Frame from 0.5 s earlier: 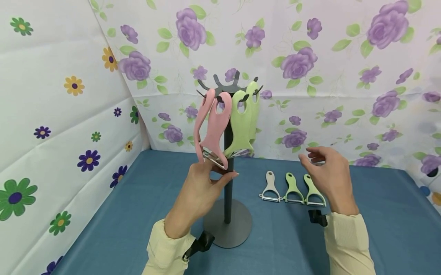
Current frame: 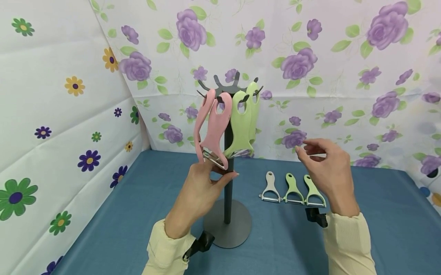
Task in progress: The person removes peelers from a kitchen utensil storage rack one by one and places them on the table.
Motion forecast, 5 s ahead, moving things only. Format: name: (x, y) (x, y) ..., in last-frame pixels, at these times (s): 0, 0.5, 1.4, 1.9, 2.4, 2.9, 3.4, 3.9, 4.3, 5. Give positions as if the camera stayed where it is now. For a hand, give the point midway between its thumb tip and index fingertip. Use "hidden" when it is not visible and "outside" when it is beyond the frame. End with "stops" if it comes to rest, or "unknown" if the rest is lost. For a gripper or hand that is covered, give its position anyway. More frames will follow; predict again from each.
light green peeler: (253, 115) (253, 115) (253, 115) (253, 115) (253, 115) (249, 119) (250, 119) (248, 124) (254, 122) (263, 112)
right hand: (295, 144) (290, 137) (276, 127) (266, 124) (253, 125) (243, 128) (240, 128) (237, 131) (243, 129) (254, 118)

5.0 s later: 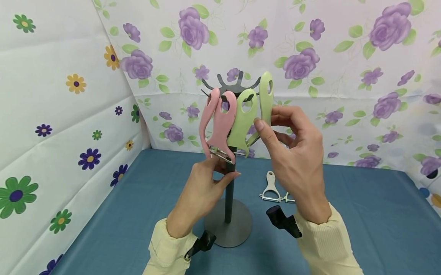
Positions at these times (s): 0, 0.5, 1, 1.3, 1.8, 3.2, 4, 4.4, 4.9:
light green peeler: (265, 112) (273, 109) (279, 117) (284, 122) (285, 133) (288, 149) (288, 150) (291, 149) (295, 148)
right hand: (257, 117) (265, 115) (270, 121) (274, 127) (277, 137) (280, 151) (280, 150) (283, 150) (287, 149)

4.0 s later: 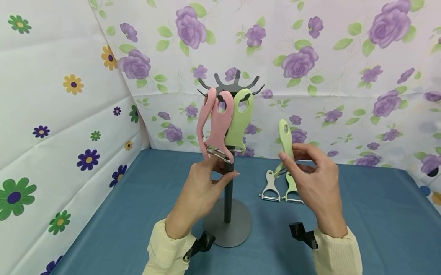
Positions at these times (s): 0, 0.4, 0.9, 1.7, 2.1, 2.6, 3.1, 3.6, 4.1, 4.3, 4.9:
light green peeler: (287, 149) (290, 149) (294, 147) (301, 147) (303, 146) (305, 147) (309, 148) (311, 149) (310, 150) stops
right hand: (279, 149) (282, 149) (286, 149) (293, 148) (295, 148) (298, 147) (301, 148) (302, 149) (303, 150) (303, 150) (306, 151)

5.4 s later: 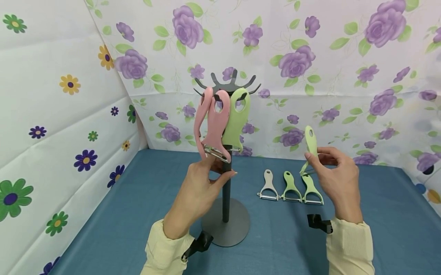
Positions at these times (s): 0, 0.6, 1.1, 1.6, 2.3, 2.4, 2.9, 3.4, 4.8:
light green peeler: (312, 150) (316, 152) (316, 153) (320, 153) (321, 155) (320, 155) (321, 156) (322, 157) (326, 162)
right hand: (305, 150) (310, 151) (310, 151) (313, 152) (315, 154) (315, 154) (315, 155) (316, 157) (320, 162)

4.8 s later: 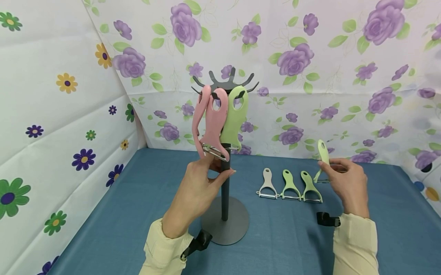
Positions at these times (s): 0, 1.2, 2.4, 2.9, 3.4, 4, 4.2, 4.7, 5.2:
light green peeler: (325, 160) (327, 163) (328, 165) (330, 167) (331, 169) (332, 171) stops
right hand: (319, 160) (321, 163) (323, 165) (324, 167) (326, 169) (327, 172) stops

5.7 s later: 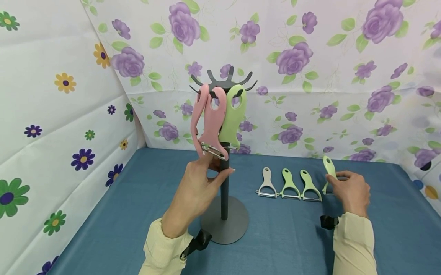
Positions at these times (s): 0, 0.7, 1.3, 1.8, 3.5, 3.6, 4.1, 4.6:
light green peeler: (331, 174) (331, 175) (331, 176) (330, 176) (328, 181) stops

